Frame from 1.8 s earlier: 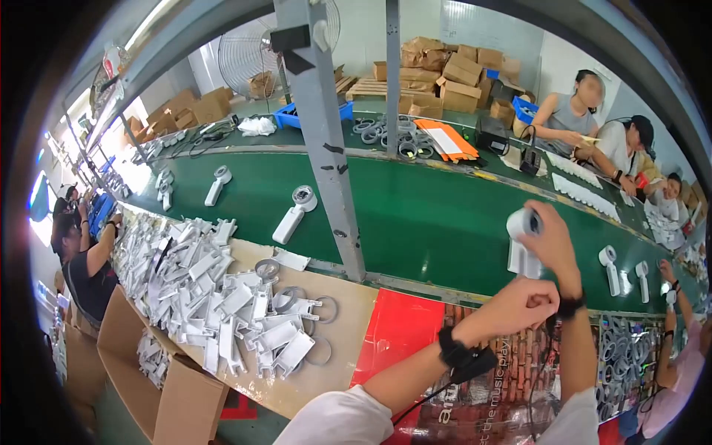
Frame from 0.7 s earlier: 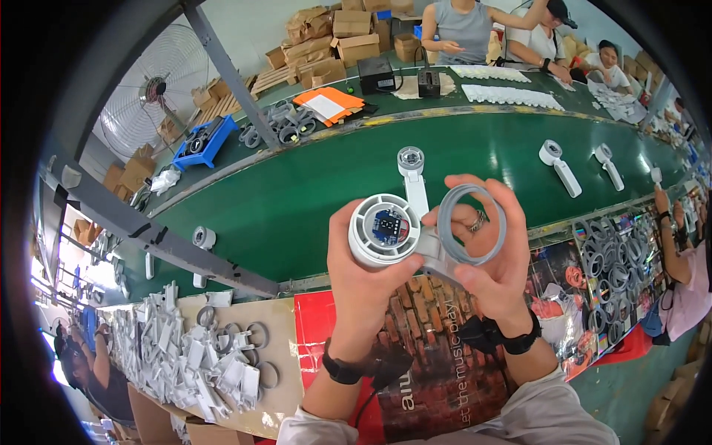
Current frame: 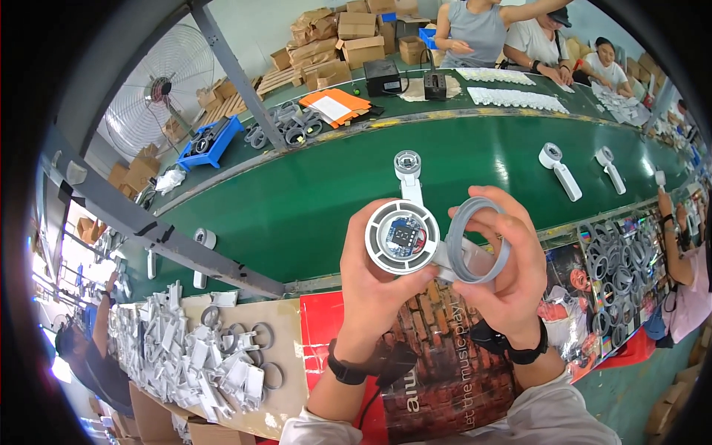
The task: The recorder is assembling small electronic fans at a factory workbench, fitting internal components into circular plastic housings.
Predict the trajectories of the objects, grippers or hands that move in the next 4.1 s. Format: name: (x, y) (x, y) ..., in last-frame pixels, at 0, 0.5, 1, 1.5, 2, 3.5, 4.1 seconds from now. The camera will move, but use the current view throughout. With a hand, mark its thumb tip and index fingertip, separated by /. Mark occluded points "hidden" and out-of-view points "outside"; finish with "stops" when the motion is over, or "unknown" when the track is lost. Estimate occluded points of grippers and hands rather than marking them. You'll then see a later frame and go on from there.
white handheld fan: (414, 241) (415, 242) (412, 245) (450, 274) (387, 259) (421, 164) (421, 164)
grey plastic ring: (478, 240) (468, 249) (427, 244) (454, 276) (365, 223) (416, 140) (416, 140)
left hand: (437, 269)/(392, 202) (442, 271)/(392, 207) (438, 258)/(409, 213) (461, 289)/(466, 246) (326, 216)/(353, 218) (430, 270)/(429, 254) (427, 269)/(426, 255)
right hand: (446, 287)/(478, 216) (441, 296)/(476, 218) (432, 279)/(428, 230) (447, 224)/(429, 238) (403, 281)/(393, 243) (428, 246)/(424, 248) (426, 243)/(422, 244)

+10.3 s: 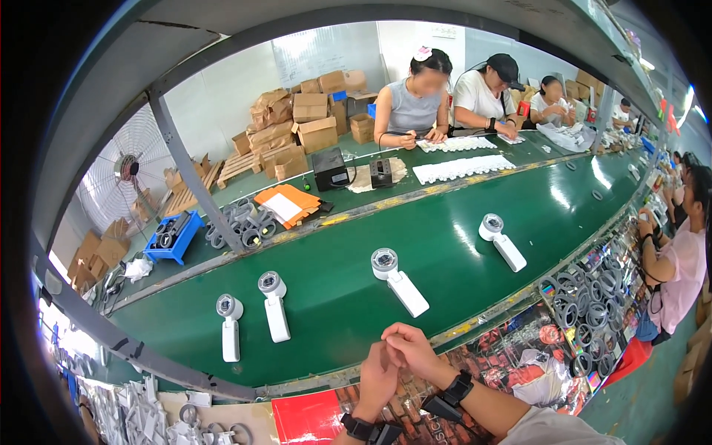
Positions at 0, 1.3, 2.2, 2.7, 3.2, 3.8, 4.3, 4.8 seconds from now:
white handheld fan: (502, 241) (502, 241) (502, 241) (502, 241) (478, 244) (469, 262) stops
left hand: (392, 356)/(392, 346) (395, 357)/(395, 346) (396, 356)/(397, 345) (404, 349)/(401, 336) (410, 344)/(411, 336) (384, 329)/(384, 326) (468, 302)/(467, 298) (406, 330)/(407, 332)
right hand: (389, 337)/(384, 341) (391, 336)/(387, 339) (394, 336)/(389, 337) (424, 304)/(418, 305) (477, 268)/(488, 250) (459, 362)/(461, 329) outside outside

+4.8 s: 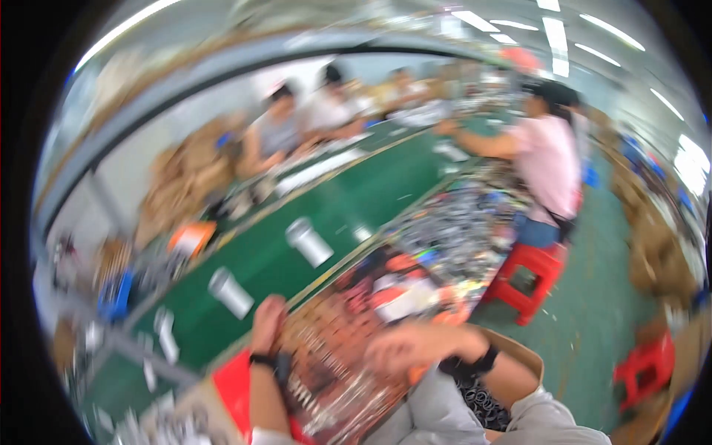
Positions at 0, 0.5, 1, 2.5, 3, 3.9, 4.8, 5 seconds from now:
white handheld fan: (309, 241) (320, 249) (255, 272) (245, 313) (265, 308) (352, 381) outside outside
left hand: (281, 306)/(283, 307) (299, 310)/(300, 309) (276, 290)/(238, 270) (262, 313)/(216, 277) (279, 330)/(260, 302) (358, 408)/(334, 390) outside outside
right hand: (390, 368)/(373, 359) (310, 248)/(293, 236) (253, 251)/(254, 237) (245, 280)/(237, 267) (265, 336)/(251, 265) (352, 385)/(327, 345) (381, 368)/(371, 356) (382, 364)/(372, 356)

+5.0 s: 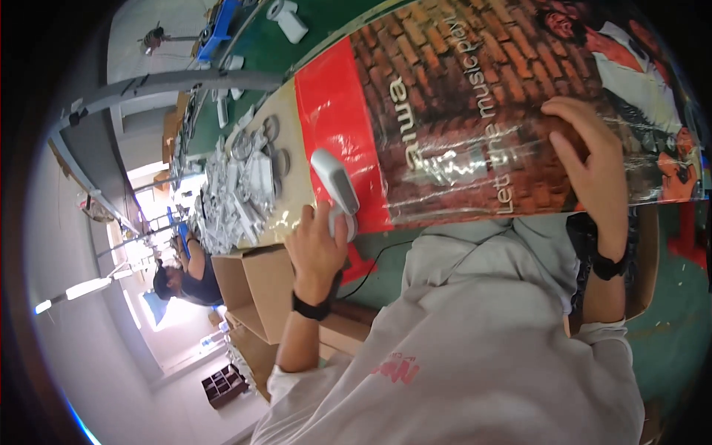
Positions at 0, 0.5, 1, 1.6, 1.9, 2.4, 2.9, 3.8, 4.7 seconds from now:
white handheld fan: (336, 195) (334, 208) (349, 234) outside outside stops
left hand: (335, 218)/(321, 203) (314, 235)/(314, 216) (342, 193)/(261, 173) (210, 48)/(159, 7) unknown
right hand: (563, 135)/(557, 109) (566, 137)/(560, 114) (460, 304)/(424, 234) (450, 22)/(453, 5) outside outside unknown

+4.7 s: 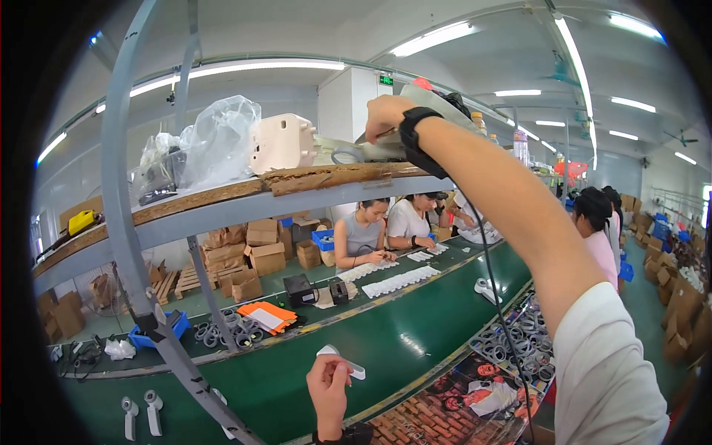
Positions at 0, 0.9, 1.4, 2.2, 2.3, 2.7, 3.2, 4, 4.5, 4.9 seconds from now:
black smartphone: (365, 138) (368, 106) (372, 144) hidden hidden hidden hidden hidden hidden hidden
left hand: (340, 364)/(342, 363) (346, 367)/(346, 368) (336, 366)/(337, 368) (322, 372)/(327, 374) (322, 372)/(326, 375) (319, 355)/(322, 359) (338, 395)/(338, 396) (338, 387)/(339, 389) (323, 384)/(324, 387) (338, 377)/(341, 380)
right hand: (376, 146)/(379, 131) (384, 134)/(379, 88) (362, 159)/(380, 152) (550, 230)/(536, 140) (560, 232)/(546, 142) (525, 270)/(509, 204) (528, 113)/(521, 26) (535, 207)/(525, 132) (511, 230)/(489, 162) (526, 328)/(505, 264)

